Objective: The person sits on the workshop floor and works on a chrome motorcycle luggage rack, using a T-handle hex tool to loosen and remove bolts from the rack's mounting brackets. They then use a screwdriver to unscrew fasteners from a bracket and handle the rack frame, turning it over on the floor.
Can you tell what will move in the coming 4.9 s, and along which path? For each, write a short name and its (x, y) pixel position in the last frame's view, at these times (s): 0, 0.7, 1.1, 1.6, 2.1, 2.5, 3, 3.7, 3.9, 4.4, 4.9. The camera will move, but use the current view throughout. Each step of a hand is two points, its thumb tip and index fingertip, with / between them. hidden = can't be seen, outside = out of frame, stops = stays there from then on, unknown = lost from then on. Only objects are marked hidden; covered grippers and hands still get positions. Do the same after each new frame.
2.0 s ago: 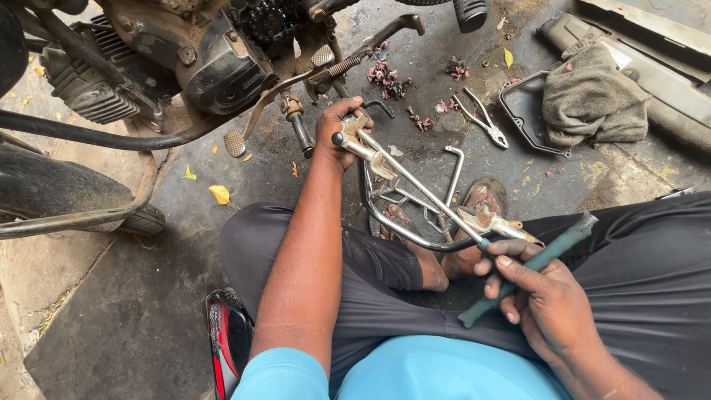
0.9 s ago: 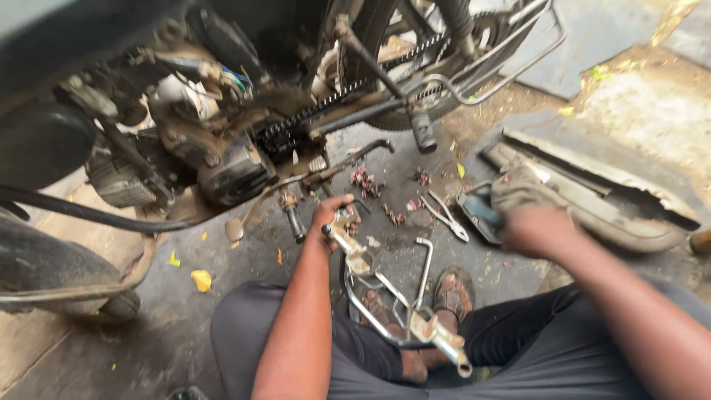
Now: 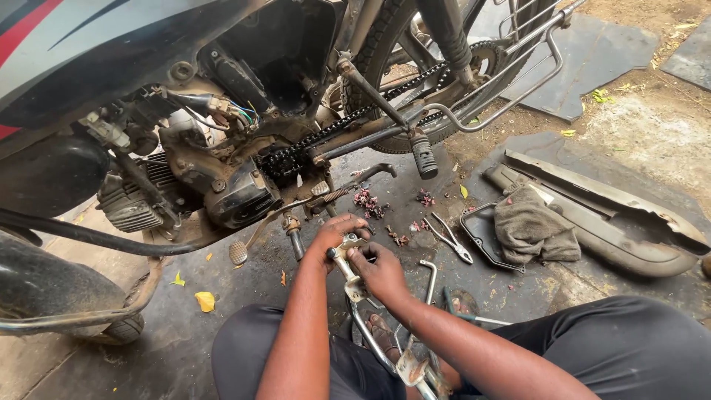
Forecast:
chrome luggage rack: (380, 322) (381, 321) (383, 321) (384, 322) (394, 319) (398, 324) (393, 317) (392, 309) stops
teal T-handle socket wrench: (478, 318) (478, 318) (478, 318) (478, 318) (443, 315) (437, 310) (430, 240) (431, 302) stops
small metal latch bracket: (350, 240) (354, 241) (357, 240) (354, 240) (357, 236) (363, 240) (343, 235) (338, 233) (338, 231) (336, 230) (348, 228)
left hand: (359, 220)/(363, 225) (364, 224)/(366, 225) (367, 224)/(368, 228) (357, 221)/(363, 225) (340, 235)/(355, 225) (347, 234)/(364, 232) (324, 230)/(336, 228) (320, 228)/(333, 225) (321, 228)/(334, 226) (320, 226)/(333, 224) (331, 216)/(343, 221)
right hand: (352, 253)/(357, 258) (357, 251)/(359, 260) (359, 251)/(357, 264) (368, 252)/(376, 259) (445, 319)/(451, 316) (448, 307)/(451, 306) (460, 259)/(465, 251) (481, 328)/(466, 309) (476, 327)/(461, 310) (477, 321)/(463, 306) (472, 333)/(462, 309)

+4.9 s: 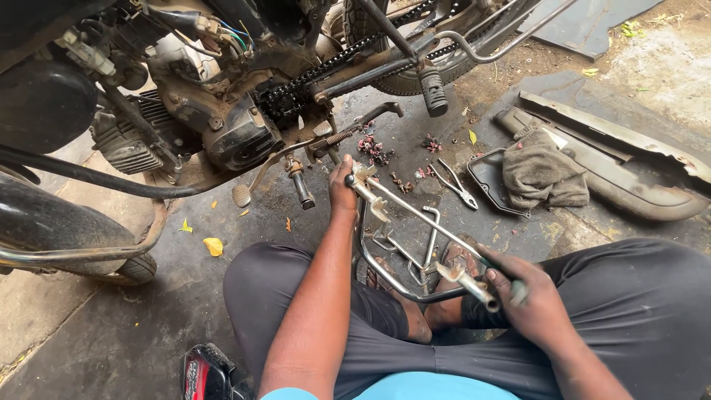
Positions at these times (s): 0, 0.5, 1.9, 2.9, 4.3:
chrome luggage rack: (409, 251) (406, 250) (400, 247) (400, 251) (391, 263)
teal T-handle socket wrench: (460, 242) (450, 242) (452, 248) (446, 248) (441, 247)
small metal latch bracket: (361, 171) (359, 170) (358, 176) (353, 187) (344, 185)
left hand: (343, 158)/(356, 164) (346, 155)/(353, 166) (364, 155)/(365, 164) (360, 173)/(366, 168) (335, 162)/(351, 164)
right hand: (490, 276)/(480, 253) (478, 281)/(473, 249) (479, 280)/(467, 250) (484, 282)/(470, 254) (475, 287)/(463, 259)

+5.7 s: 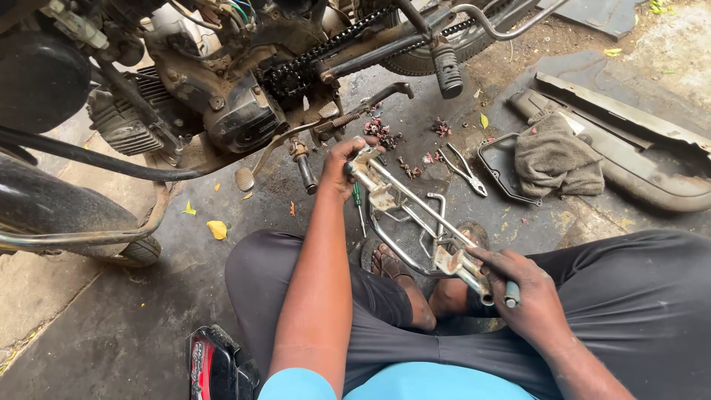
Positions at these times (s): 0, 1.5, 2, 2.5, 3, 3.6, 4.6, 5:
chrome luggage rack: (411, 227) (408, 232) (410, 235) (408, 232) (420, 223) stops
teal T-handle socket wrench: (455, 232) (461, 229) (458, 234) (465, 230) (466, 228) (466, 228) (486, 205) (476, 208)
small metal latch bracket: (367, 153) (375, 141) (367, 151) (376, 142) (384, 137) (378, 137) (374, 148) (368, 147)
left hand: (361, 145)/(378, 140) (362, 137)/(371, 123) (358, 132)/(371, 134) (364, 141)/(375, 121) (369, 129)/(390, 118) (365, 122)/(381, 123) (369, 124)/(378, 136) (360, 122)/(371, 138)
right hand: (491, 274)/(470, 247) (490, 271)/(476, 249) (494, 274)/(474, 251) (495, 274)/(481, 253) (496, 272)/(481, 253) (491, 265)/(526, 219) (541, 242)/(563, 207) (531, 243)/(526, 228)

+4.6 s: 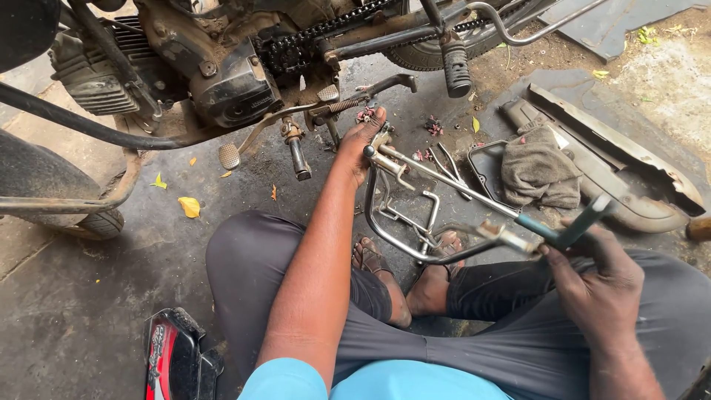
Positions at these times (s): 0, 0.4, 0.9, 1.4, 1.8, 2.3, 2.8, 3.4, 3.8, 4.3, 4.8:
chrome luggage rack: (427, 218) (420, 218) (423, 217) (422, 225) (425, 219) (419, 228) (417, 228) (423, 221) (423, 223) (409, 234) (432, 234)
teal T-handle socket wrench: (495, 207) (485, 209) (482, 218) (492, 215) (495, 206) (493, 216) (490, 218) (474, 223) (572, 201) (535, 217) (508, 228)
small metal latch bracket: (381, 138) (374, 136) (372, 143) (375, 143) (372, 143) (373, 147) (372, 148) (366, 144) (369, 144) (378, 149) (399, 150)
left hand: (380, 112)/(385, 126) (370, 109)/(377, 127) (371, 114)/(378, 126) (373, 114)/(376, 127) (373, 113)/(379, 124) (377, 117)/(381, 125) (377, 117)/(380, 128) (369, 111)/(377, 125) (368, 111)/(377, 126) (376, 111)/(382, 131) (395, 117)/(409, 139)
right hand: (548, 248)/(574, 216) (537, 248)/(535, 233) (534, 258)/(538, 227) (542, 257)/(571, 217) (548, 242)/(540, 220) (544, 246)/(588, 204) (535, 267)/(544, 232) (532, 263)/(525, 246) (637, 218)/(641, 216) (512, 218)/(506, 194) (400, 172)/(408, 174)

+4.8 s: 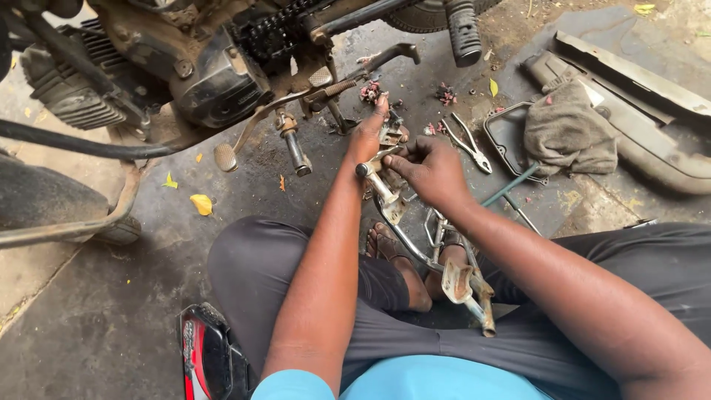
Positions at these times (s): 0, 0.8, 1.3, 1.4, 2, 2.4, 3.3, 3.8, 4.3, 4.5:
chrome luggage rack: (424, 236) (446, 228) stops
small metal latch bracket: (390, 132) (365, 122) (326, 206) (324, 218) (393, 130) (440, 145) (444, 147) (445, 139) stops
small steel bolt: hidden hidden hidden hidden (455, 177) (459, 151) (459, 151) (458, 148) (458, 153) (451, 157)
left hand: (380, 96)/(401, 118) (352, 100)/(374, 106) (306, 193)/(326, 196) (302, 203)/(324, 206) (371, 105)/(395, 119) (413, 117)/(441, 137) (420, 122)/(452, 143) (427, 129)/(442, 138) (434, 136)/(434, 131) (437, 135)/(433, 131)
right hand: (390, 161)/(400, 160) (424, 155)/(436, 154) (391, 285)/(385, 290) (395, 299)/(386, 305) (456, 191)/(447, 155) (462, 169)/(467, 145) (456, 172)/(468, 149) (458, 168)/(468, 153) (456, 164)/(469, 158) (456, 157)/(458, 163)

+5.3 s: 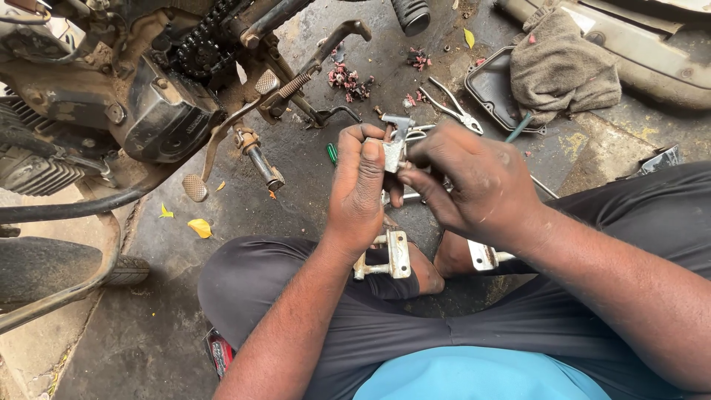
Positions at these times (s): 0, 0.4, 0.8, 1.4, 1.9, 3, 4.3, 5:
chrome luggage rack: (431, 198) (431, 198) (431, 198) (433, 185) (420, 203) (472, 147) (489, 101) (563, 66)
small metal latch bracket: (394, 146) (394, 147) (397, 147) (332, 123) (316, 134) hidden (221, 151) (276, 148)
green-handled screwdriver: (333, 157) (333, 157) (333, 157) (333, 157) (333, 157) hidden hidden (363, 162)
left hand: (372, 144)/(385, 138) (363, 138)/(392, 140) (370, 140)/(392, 144) (302, 116)/(333, 113) (286, 126)/(316, 130) (252, 169)/(245, 166) (189, 140)/(228, 154) (252, 133)/(289, 130)
right hand: (402, 178)/(419, 161) (401, 183)/(416, 168) (400, 183)/(415, 169) (423, 219)/(437, 219) (438, 198)/(436, 186) (480, 131)/(480, 123) (519, 125)/(528, 111) (361, 189)/(359, 186)

